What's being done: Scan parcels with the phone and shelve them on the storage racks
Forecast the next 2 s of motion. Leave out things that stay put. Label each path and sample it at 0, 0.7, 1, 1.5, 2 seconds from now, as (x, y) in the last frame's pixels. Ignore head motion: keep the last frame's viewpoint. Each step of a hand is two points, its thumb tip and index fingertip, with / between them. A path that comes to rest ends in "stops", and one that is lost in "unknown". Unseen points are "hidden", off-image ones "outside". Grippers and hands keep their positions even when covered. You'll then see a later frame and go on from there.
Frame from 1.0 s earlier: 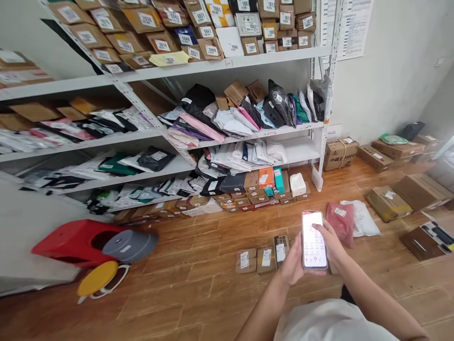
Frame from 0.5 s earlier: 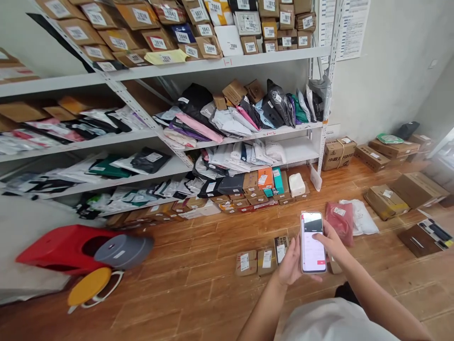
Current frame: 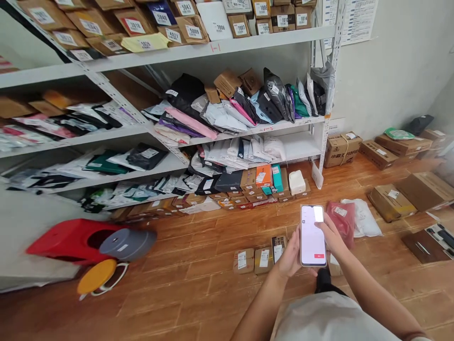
smartphone: (313, 236) (329, 191) (319, 170) (293, 127) (291, 109)
left hand: (296, 231)/(310, 220) (324, 190)/(318, 185) (318, 170)/(315, 168) (288, 133)/(293, 127) (288, 115)/(291, 111)
right hand: (314, 225)/(313, 216) (336, 177)/(323, 187) (323, 159)/(313, 168) (299, 123)/(287, 128) (294, 104)/(286, 111)

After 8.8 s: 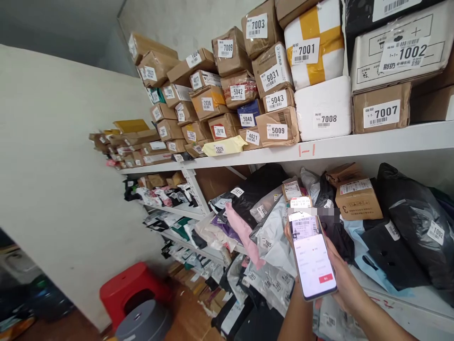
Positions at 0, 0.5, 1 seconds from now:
smartphone: (312, 254) (311, 252) (332, 259)
right hand: (321, 246)/(319, 232) (322, 242)/(318, 229) (340, 285)/(335, 237)

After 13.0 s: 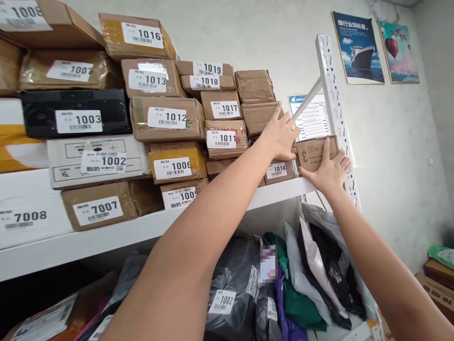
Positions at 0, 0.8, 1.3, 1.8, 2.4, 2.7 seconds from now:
smartphone: (267, 264) (267, 264) (267, 272) (267, 277) (264, 277) (277, 261)
small cardboard box with dark printed logo: hidden hidden (190, 261) (197, 265) (187, 299) (176, 317)
left hand: (296, 155)/(298, 135) (295, 158)/(302, 139) (166, 275)/(172, 272) (181, 264)/(173, 256) outside outside
right hand: (299, 168)/(328, 139) (304, 170)/(334, 144) (264, 268)/(272, 262) (266, 256)/(271, 270) (266, 263)/(265, 278) (282, 248)/(275, 256)

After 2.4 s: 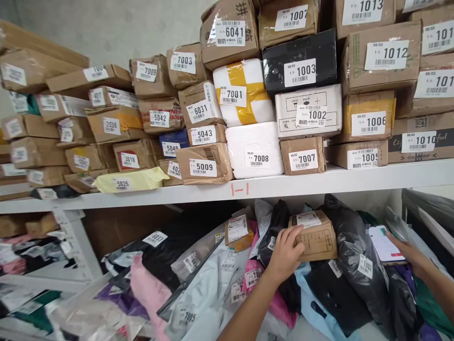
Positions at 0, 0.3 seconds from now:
smartphone: (386, 244) (400, 234)
small cardboard box with dark printed logo: (313, 235) (309, 244)
left hand: (295, 254)/(303, 252) (310, 269)/(297, 252)
right hand: (384, 233)/(383, 246) (408, 224)/(392, 229)

